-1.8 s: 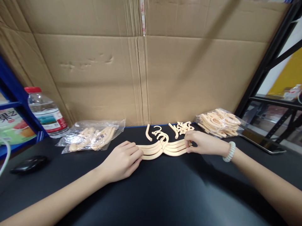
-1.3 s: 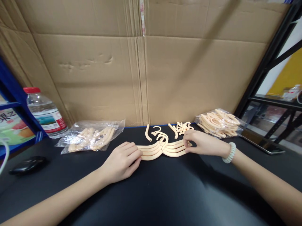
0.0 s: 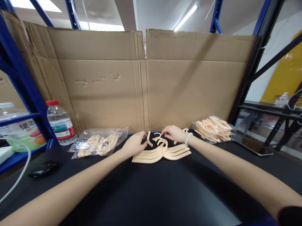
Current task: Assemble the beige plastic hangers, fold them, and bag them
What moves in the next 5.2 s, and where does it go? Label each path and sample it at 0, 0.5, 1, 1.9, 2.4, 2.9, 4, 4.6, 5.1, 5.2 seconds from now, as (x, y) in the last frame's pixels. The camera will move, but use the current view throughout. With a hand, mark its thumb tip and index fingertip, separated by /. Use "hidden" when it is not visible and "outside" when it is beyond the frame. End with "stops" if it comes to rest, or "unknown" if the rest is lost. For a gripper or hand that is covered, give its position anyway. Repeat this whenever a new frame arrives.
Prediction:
beige curved hanger arm: (148, 139) (147, 138) (145, 134) (152, 156) (150, 156) (150, 156) (143, 161) (143, 158) (145, 157) (145, 155)
beige hanger hook: (158, 136) (157, 136) (156, 133) (165, 157) (163, 153) (165, 151) stops
left hand: (146, 142)/(147, 139) (150, 136)/(148, 132) (148, 129)/(147, 128) (163, 161)/(159, 160) (160, 161)/(159, 163) (160, 160)/(159, 162) (158, 160)/(156, 162) (156, 158)/(154, 161) (158, 160)/(154, 159) (161, 164)/(156, 161)
right hand: (166, 136)/(162, 136) (157, 138)/(155, 135) (157, 134)/(156, 131) (172, 155)/(172, 155) (167, 154)/(167, 153) (157, 162)/(161, 158) (160, 161)/(159, 161) (159, 162)/(159, 162) (158, 161)/(161, 164) (158, 161)/(160, 161)

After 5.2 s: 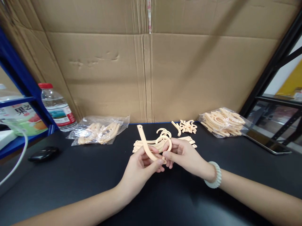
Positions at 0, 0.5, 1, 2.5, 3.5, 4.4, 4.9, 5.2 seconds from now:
beige curved hanger arm: (146, 148) (145, 147) (144, 146) (140, 147) (142, 147) (154, 158) (153, 159) (152, 162)
beige hanger hook: (169, 144) (167, 145) (166, 143) (161, 146) (162, 149) (178, 147) (173, 142) (168, 142)
beige curved hanger arm: (178, 127) (178, 127) (179, 124) (173, 139) (170, 142) (188, 157) (182, 153) (182, 156)
left hand: (164, 158)/(158, 153) (164, 159)/(158, 156) (164, 157)/(159, 155) (162, 157)/(157, 156) (162, 159)/(155, 159) (151, 155)/(149, 154) (145, 160)/(143, 166) (143, 162)/(142, 166)
right hand: (161, 154)/(163, 154) (185, 129)/(180, 131) (180, 128)/(177, 130) (164, 157)/(162, 153) (162, 163)/(159, 157) (195, 155)/(195, 150) (188, 153)/(190, 153) (189, 154)/(191, 155)

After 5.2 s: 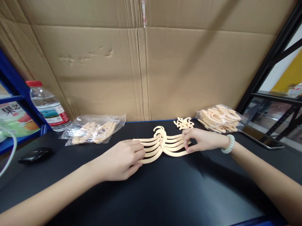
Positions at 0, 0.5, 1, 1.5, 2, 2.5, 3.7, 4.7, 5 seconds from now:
beige plastic hanger: (162, 148) (162, 146) (155, 138) (160, 131) stops
beige plastic hanger: (161, 142) (161, 140) (154, 134) (159, 128) stops
beige plastic hanger: (160, 136) (160, 135) (153, 130) (158, 124) stops
beige curved hanger arm: (148, 161) (154, 156) (144, 148) (151, 138) (150, 138) stops
beige hanger hook: (164, 139) (164, 141) (156, 133) (161, 126) stops
beige curved hanger arm: (178, 154) (170, 154) (163, 144) (166, 135) (164, 135) (173, 136) stops
left hand: (139, 161)/(138, 165) (157, 174)/(159, 148) (151, 158)/(147, 138) (157, 144)/(151, 130) (155, 144)/(150, 130) (150, 156)/(156, 152) (151, 158)/(156, 159) (148, 154)/(153, 138) (148, 154)/(151, 138)
right hand: (186, 151)/(187, 152) (171, 155)/(170, 134) (158, 149)/(161, 131) (162, 139)/(164, 125) (161, 138)/(163, 125) (165, 151)/(159, 146) (166, 158)/(161, 156) (166, 158)/(161, 156) (168, 150)/(163, 150)

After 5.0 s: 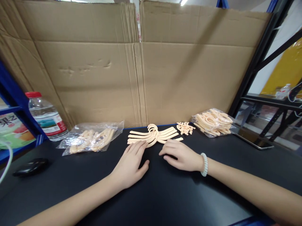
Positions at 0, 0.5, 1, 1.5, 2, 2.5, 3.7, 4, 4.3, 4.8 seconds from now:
beige curved hanger arm: (147, 146) (147, 146) (147, 147) (148, 152) (149, 151) (145, 143) (140, 145) stops
beige hanger hook: (157, 132) (157, 132) (157, 132) (156, 130) (157, 130) (151, 119) (150, 126) (148, 123) (148, 123) (149, 120)
beige curved hanger arm: (170, 141) (170, 141) (170, 142) (169, 143) (173, 146) (168, 141) (165, 142) stops
beige notched hanger extension: hidden hidden (191, 123) (182, 121) (173, 126) (181, 118) (183, 132) stops
left hand: (147, 160)/(150, 144) (147, 160)/(150, 146) (147, 159)/(150, 147) (147, 156)/(150, 150) (145, 152)/(147, 154) (139, 147)/(145, 142) (137, 148)/(141, 146) stops
right hand: (166, 155)/(161, 156) (195, 126)/(194, 125) (194, 123)/(192, 125) (191, 118)/(192, 121) (182, 125)/(181, 127) (180, 130)/(179, 126) (178, 138)/(180, 139) (178, 139)/(179, 140) (176, 140)/(180, 141) (173, 140)/(178, 141)

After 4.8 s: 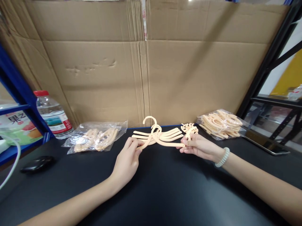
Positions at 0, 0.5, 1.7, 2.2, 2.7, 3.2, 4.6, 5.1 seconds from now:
beige plastic hanger: (159, 137) (159, 137) (159, 137) (159, 137) (159, 137) (159, 137) (155, 123) (157, 130)
beige curved hanger arm: (143, 146) (139, 143) (143, 162) stops
beige hanger hook: (154, 120) (147, 123) (162, 147) stops
beige curved hanger arm: (169, 144) (164, 134) (175, 158) stops
beige notched hanger extension: (189, 134) (188, 130) (198, 153) stops
beige notched hanger extension: hidden hidden hidden hidden hidden (197, 128) (194, 123) (188, 119)
left hand: (139, 147)/(145, 147) (139, 146)/(141, 143) (138, 162)/(141, 164) (135, 144)/(138, 144) (135, 146)/(139, 144) (136, 146)/(139, 144) (133, 138)/(135, 138) (133, 142)/(134, 140)
right hand: (179, 142)/(184, 142) (191, 127)/(188, 128) (197, 152)/(198, 151) (194, 131)/(196, 134) (200, 127)/(198, 128) (198, 130)/(194, 129) (197, 120)/(195, 120) (189, 129)/(191, 126)

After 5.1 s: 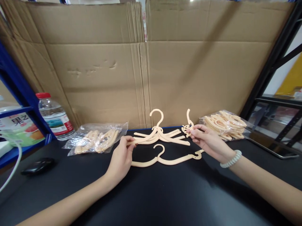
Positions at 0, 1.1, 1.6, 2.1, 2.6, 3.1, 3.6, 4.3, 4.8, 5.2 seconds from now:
beige plastic hanger: (157, 132) (157, 134) (158, 136) (158, 135) (152, 128) (153, 129) (153, 136) (157, 159) (159, 158) (156, 155)
beige notched hanger extension: (200, 153) (200, 153) (200, 153) (200, 153) (200, 153) (200, 153) (200, 153) (200, 153) (200, 153) (195, 158)
beige notched hanger extension: (189, 121) (190, 130) (188, 132) (190, 130) (195, 125) (195, 126) (195, 131) (199, 154) (200, 152) (197, 151)
left hand: (133, 144)/(133, 142) (133, 144)/(133, 144) (134, 145)/(134, 144) (133, 145)/(134, 145) (133, 144)/(135, 143) (131, 142)/(133, 146) (131, 145)/(130, 150) (131, 162)/(127, 166) (142, 167)/(140, 164) (142, 162)/(146, 163)
right hand: (190, 131)/(192, 128) (186, 136)/(190, 140) (184, 138)/(189, 141) (184, 136)/(189, 139) (186, 134)/(186, 134) (185, 136)/(189, 137) (187, 137)/(189, 135) (199, 156)/(199, 154) (198, 155)/(198, 151) (193, 160)/(190, 154)

